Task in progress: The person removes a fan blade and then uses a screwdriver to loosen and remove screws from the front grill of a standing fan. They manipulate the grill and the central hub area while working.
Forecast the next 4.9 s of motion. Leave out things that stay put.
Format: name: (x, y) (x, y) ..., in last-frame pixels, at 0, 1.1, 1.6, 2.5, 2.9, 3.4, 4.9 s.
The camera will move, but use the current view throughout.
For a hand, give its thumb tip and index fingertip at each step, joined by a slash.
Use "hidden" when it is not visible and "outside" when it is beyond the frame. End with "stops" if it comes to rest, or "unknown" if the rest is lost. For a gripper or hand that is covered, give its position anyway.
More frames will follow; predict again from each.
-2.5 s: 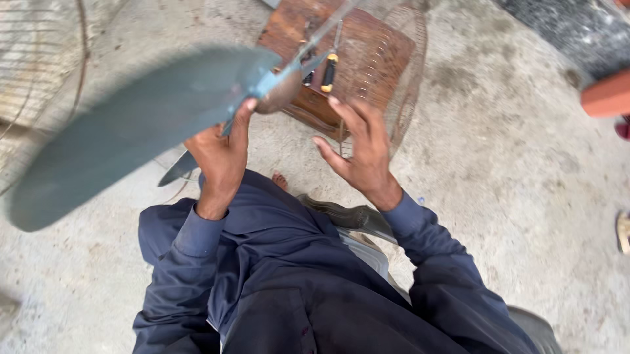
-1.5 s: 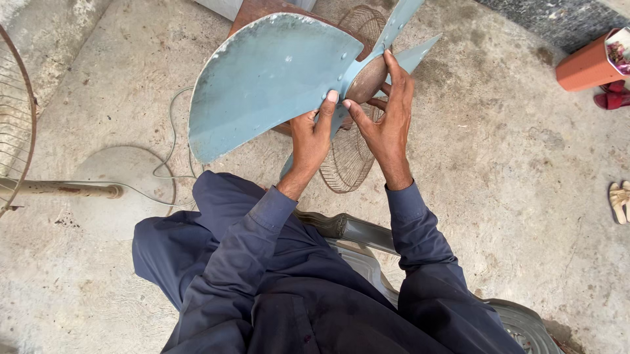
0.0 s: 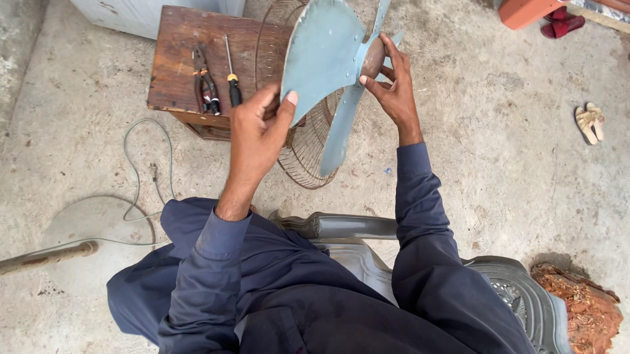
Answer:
light blue metal fan blade: (364, 61) (348, 122) (339, 105) (345, 119) (349, 121) (350, 124) (351, 111)
left hand: (294, 96)/(295, 84) (318, 144)/(313, 126) (305, 152)/(300, 132) (310, 157)/(306, 134) (307, 159)/(304, 135) (308, 160)/(304, 137) (305, 153)/(300, 129)
right hand: (360, 83)/(383, 39) (338, 138)/(347, 108) (328, 137)/(335, 110) (330, 170)/(343, 148) (334, 162)/(347, 152) (335, 159)/(350, 147) (329, 136)/(342, 124)

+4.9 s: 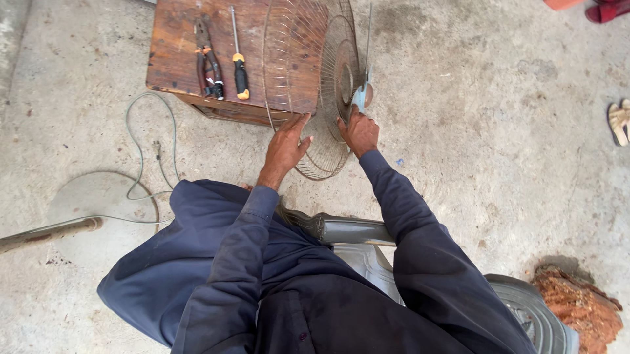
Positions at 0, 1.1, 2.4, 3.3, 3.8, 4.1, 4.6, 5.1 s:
light blue metal fan blade: (365, 94) outside stops
black and yellow screwdriver: (238, 61) (238, 61) outside outside outside outside outside outside
standing fan with rear wire grill: (49, 233) (49, 233) (49, 233) outside outside outside outside outside
left hand: (311, 139)/(307, 113) (238, 107)/(225, 77) outside outside outside outside outside outside
right hand: (339, 121)/(355, 108) (236, 75)/(234, 55) outside outside outside outside outside outside

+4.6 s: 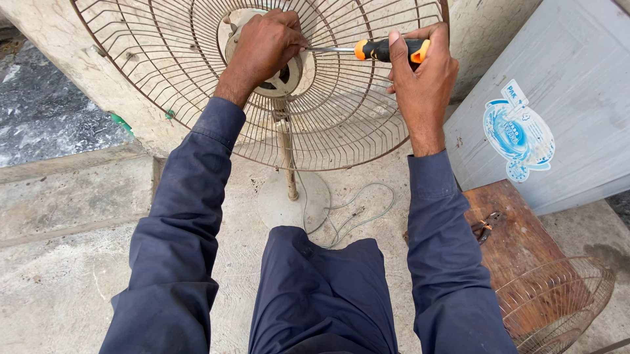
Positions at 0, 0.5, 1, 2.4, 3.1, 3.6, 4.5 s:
black and yellow screwdriver: (364, 49) (368, 44) (370, 38) (368, 26) (359, 37) (358, 50) (357, 41)
standing fan with rear wire grill: (268, 55) (268, 53) (268, 49) (251, 38) (241, 44) (241, 42) (231, 47)
left hand: (301, 47)/(303, 43) (305, 46)/(304, 42) (306, 42)/(304, 37) (274, 37)/(273, 23) (278, 26)/(283, 47) (277, 36)/(279, 57) (273, 47)/(254, 66)
right hand: (392, 36)/(406, 38) (398, 26)/(411, 33) (403, 18)/(415, 25) (454, 7)/(433, 8) (422, 11)/(414, 22) (417, 19)/(425, 19) (420, 12)/(417, 19)

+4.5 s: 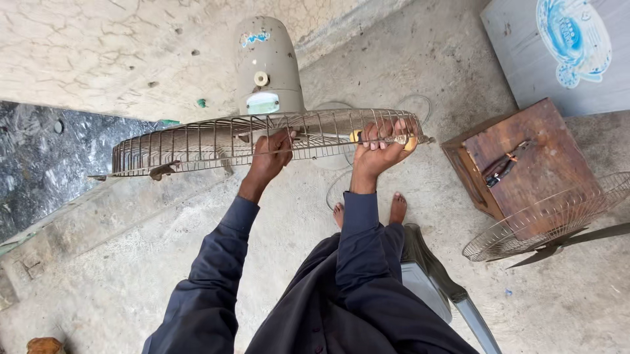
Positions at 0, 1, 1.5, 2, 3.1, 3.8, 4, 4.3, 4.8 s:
black and yellow screwdriver: (356, 137) (351, 135) (353, 135) (349, 135) (345, 145) (322, 169) (322, 164) (326, 160) (326, 159)
standing fan with rear wire grill: (266, 133) (262, 145) (270, 139) (272, 128) (258, 143) (214, 147) (212, 148) (216, 142) (217, 138)
left hand: (295, 129)/(287, 145) (311, 140)/(303, 102) (315, 126)/(283, 133) (322, 130)/(288, 133) (314, 131)/(278, 132) (274, 129)/(262, 136) (285, 129)/(265, 129) (300, 130)/(272, 116) (300, 129)/(266, 118)
right hand: (401, 120)/(399, 126) (393, 122)/(391, 115) (389, 120)/(391, 119) (383, 124)/(384, 124) (377, 142)/(371, 133) (335, 180)/(333, 156) (328, 179)/(334, 156) (330, 174)/(342, 158) (332, 173)/(342, 157)

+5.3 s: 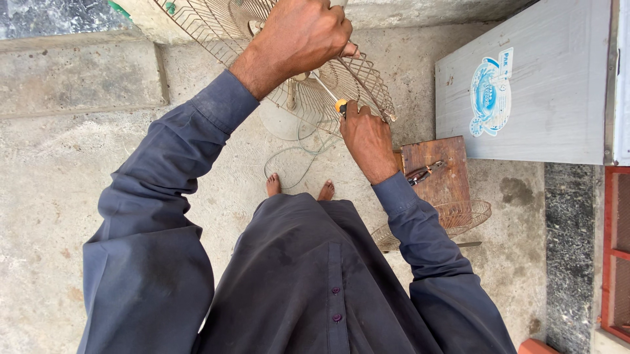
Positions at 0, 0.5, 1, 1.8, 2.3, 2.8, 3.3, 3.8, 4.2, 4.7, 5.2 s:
black and yellow screwdriver: (342, 105) (341, 105) (341, 106) (344, 105) (344, 106) (341, 103) (343, 114) (345, 121) (341, 109) (344, 101) (349, 90)
standing fan with rear wire grill: (273, 26) (275, 23) (273, 23) (276, 22) (272, 21) (270, 15) (281, 41) (283, 48) (279, 44) (277, 41) (271, 41)
left hand: (351, 56)/(326, 30) (352, 55)/(324, 30) (352, 56)/(320, 38) (349, 66)/(314, 48) (353, 61)/(314, 41) (332, 45)/(335, 12) (293, 66)/(291, 54) (310, 86)/(304, 63) (305, 79)/(301, 72) (306, 75)/(302, 69) (305, 72)/(301, 60)
right hand: (341, 120)/(355, 108) (342, 120)/(355, 109) (337, 113)/(353, 109) (338, 115)/(355, 114) (337, 114)/(355, 113) (337, 110)/(352, 114) (338, 122)/(356, 120) (349, 141)/(352, 116) (341, 127)/(349, 109) (346, 108)/(357, 109) (345, 95)/(361, 88)

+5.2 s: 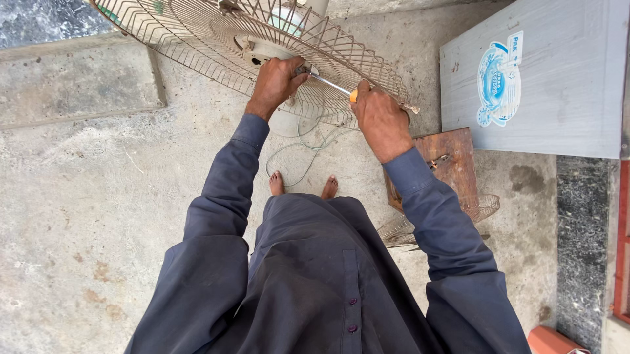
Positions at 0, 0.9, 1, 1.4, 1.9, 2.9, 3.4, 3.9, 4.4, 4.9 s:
black and yellow screwdriver: (354, 96) (348, 103) (348, 103) (349, 107) (355, 109) (348, 117) (352, 118) (352, 117) (351, 118) (352, 107)
standing fan with rear wire grill: (273, 49) (273, 52) (273, 52) (281, 52) (284, 51) (292, 47) stops
left hand: (308, 77)/(304, 65) (313, 92)/(311, 73) (330, 94)/(338, 75) (340, 50)/(325, 49) (341, 45)/(326, 55) (354, 65)/(325, 51) (356, 65)/(331, 50) (358, 66)/(330, 52) stops
right hand: (351, 103)/(367, 94) (339, 111)/(359, 110) (342, 111)/(360, 111) (343, 116)/(359, 113) (344, 116)/(360, 118) (342, 126)/(361, 125) (347, 124)/(364, 126) (348, 125)/(364, 124) (346, 125)/(363, 126) (358, 115)/(366, 108)

